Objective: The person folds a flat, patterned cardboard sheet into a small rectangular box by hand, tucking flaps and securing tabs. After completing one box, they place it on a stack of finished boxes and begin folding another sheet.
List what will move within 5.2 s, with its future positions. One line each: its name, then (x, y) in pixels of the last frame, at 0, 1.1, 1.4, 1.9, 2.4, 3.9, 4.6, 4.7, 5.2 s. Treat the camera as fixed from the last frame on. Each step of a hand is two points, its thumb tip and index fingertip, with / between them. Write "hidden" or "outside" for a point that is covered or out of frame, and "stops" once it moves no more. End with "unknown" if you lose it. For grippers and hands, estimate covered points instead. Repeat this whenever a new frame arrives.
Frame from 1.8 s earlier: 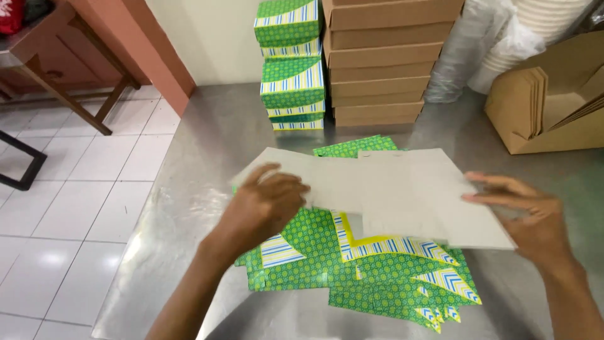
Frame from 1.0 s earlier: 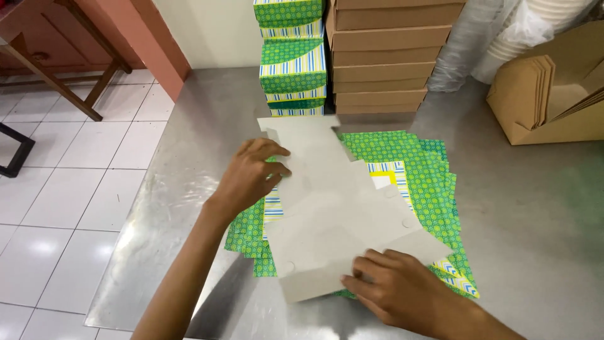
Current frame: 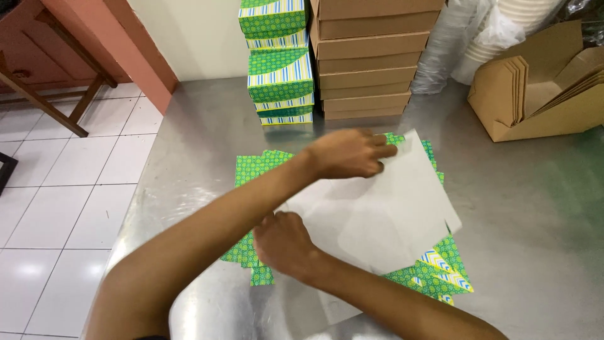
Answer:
green patterned cardboard box sheet with grey back: (363, 222) (358, 219) (351, 218) (345, 218) (347, 215) (339, 215) (346, 217) stops
left hand: (373, 158)/(367, 168) (319, 224)/(307, 196) (322, 222)/(307, 192) (392, 237)/(374, 201) (309, 203)/(284, 177) (389, 244)/(376, 206) (317, 218)/(287, 193) (311, 220)/(281, 193) (310, 220)/(280, 193)
right hand: (267, 233)/(266, 240) (317, 226)/(310, 199) (357, 224)/(352, 193) (385, 208)/(379, 184) (374, 208)/(369, 182) (386, 204)/(402, 174) (388, 205)/(401, 175) (388, 205)/(401, 176) (375, 221)/(367, 195)

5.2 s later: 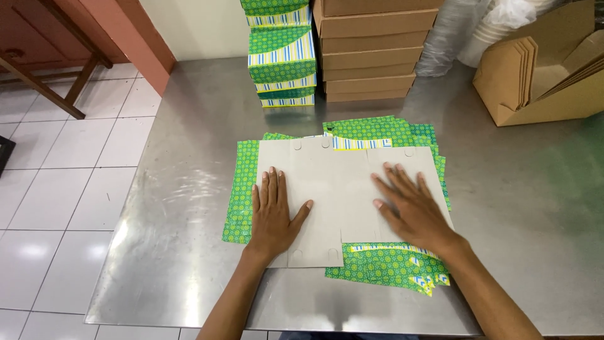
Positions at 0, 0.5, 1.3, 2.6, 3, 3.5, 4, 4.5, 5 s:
green patterned cardboard box sheet with grey back: (347, 198) (349, 200) (353, 199) (313, 189) (315, 187) (313, 190) (301, 194) stops
left hand: (312, 202)/(282, 175) (303, 198)/(259, 174) (284, 195)/(270, 165) (363, 211)/(360, 177) (364, 207)/(365, 174) (371, 210)/(363, 175) (374, 207)/(360, 161) (379, 222)/(379, 172) (380, 226)/(381, 174)
right hand: (377, 203)/(370, 178) (420, 181)/(439, 163) (434, 180)/(440, 163) (395, 174)/(400, 151) (402, 173)/(397, 155) (403, 172)/(398, 168) (380, 180)/(370, 153) (388, 191)/(372, 156) (384, 188)/(372, 156)

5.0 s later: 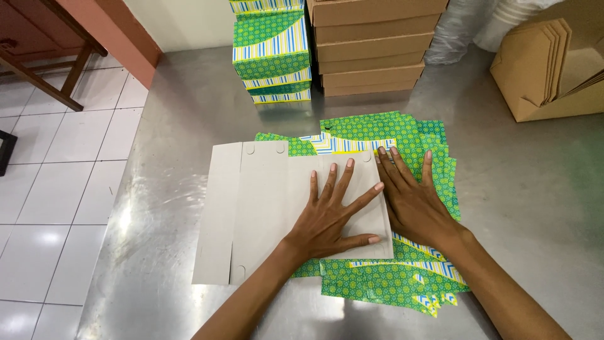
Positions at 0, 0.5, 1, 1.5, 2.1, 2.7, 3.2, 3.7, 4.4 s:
left hand: (380, 243)/(382, 184) (378, 237)/(365, 195) (374, 228)/(362, 199) (362, 220)/(362, 201) (358, 221)/(361, 199) stops
right hand: (387, 198)/(373, 162) (388, 192)/(373, 162) (368, 198)/(369, 167) (368, 265)/(374, 222) (371, 159)/(381, 133) (378, 209)/(389, 178) (373, 263)/(373, 220) (363, 206)/(367, 176) (367, 215)/(370, 181)

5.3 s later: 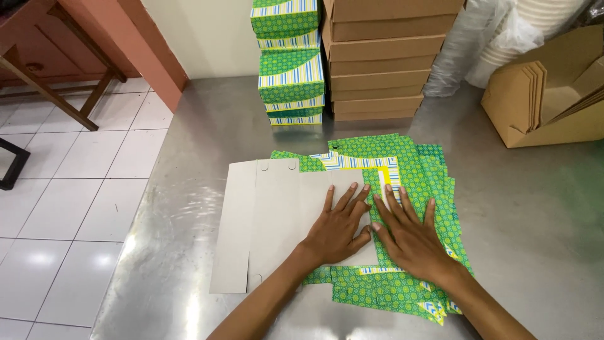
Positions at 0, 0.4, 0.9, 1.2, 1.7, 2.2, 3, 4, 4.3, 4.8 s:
green patterned cardboard box sheet with grey back: (300, 221) (301, 221) (301, 218) (302, 218) (320, 211) (341, 189) (328, 189) (321, 208) (302, 213) (296, 211)
left hand: (372, 230)/(370, 208) (370, 230)/(369, 206) (363, 223)/(363, 189) (344, 205)/(350, 173) (290, 174)/(297, 163) (212, 244)/(248, 203) (203, 144)/(254, 145) (384, 251)/(380, 211) (386, 249)/(369, 202) (386, 238)/(367, 186)
right hand: (375, 227)/(375, 193) (370, 192)/(372, 169) (379, 233)/(375, 221) (393, 225)/(375, 221) (403, 195)/(410, 196) (441, 166)/(445, 166) (423, 167)/(425, 163) (409, 185)/(407, 193) (385, 199)/(382, 207) (373, 205)/(367, 196)

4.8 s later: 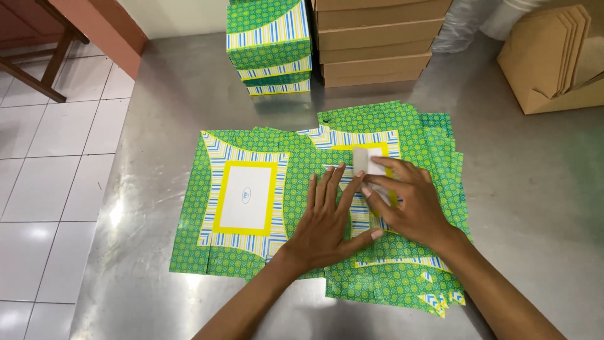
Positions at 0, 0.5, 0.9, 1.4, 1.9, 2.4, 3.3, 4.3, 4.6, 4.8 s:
left hand: (383, 234)/(361, 171) (366, 222)/(360, 179) (353, 211)/(357, 177) (354, 212)/(356, 176) (354, 211)/(356, 176) (356, 210)/(357, 177) (353, 210)/(354, 175) (353, 209)/(353, 174) (352, 208)/(353, 175) (352, 209)/(346, 168)
right hand: (368, 193)/(362, 181) (363, 193)/(360, 163) (360, 219)/(360, 188) (341, 276)/(359, 232) (348, 246)/(360, 204) (355, 209)/(360, 177) (346, 266)/(361, 229) (344, 237)/(359, 189) (355, 196)/(355, 167) (362, 204)/(352, 174)

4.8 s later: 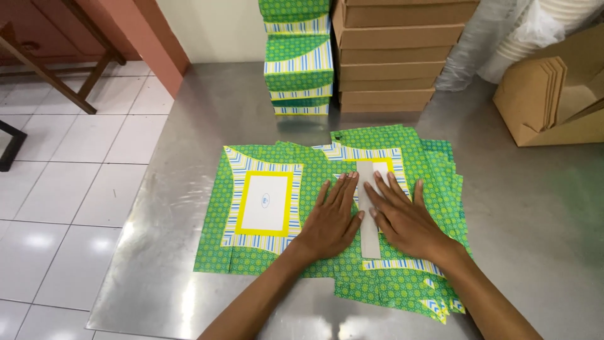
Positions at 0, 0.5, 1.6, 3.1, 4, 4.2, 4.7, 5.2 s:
green patterned cardboard box sheet with grey back: (291, 210) (291, 210) (313, 195) (348, 169) (324, 209) (321, 209) (319, 207) (313, 207)
left hand: (362, 214)/(358, 178) (342, 211)/(342, 164) (332, 196)/(340, 189) (335, 201)/(331, 202) (394, 244)/(385, 201) (390, 252)/(373, 194) (382, 259)/(372, 191) (379, 257)/(368, 195)
right hand: (372, 210)/(363, 185) (385, 232)/(368, 221) (391, 223)/(400, 199) (438, 164)/(431, 169) (398, 187)/(396, 172) (392, 192)/(407, 153) (403, 251)/(393, 211) (404, 223)/(401, 219)

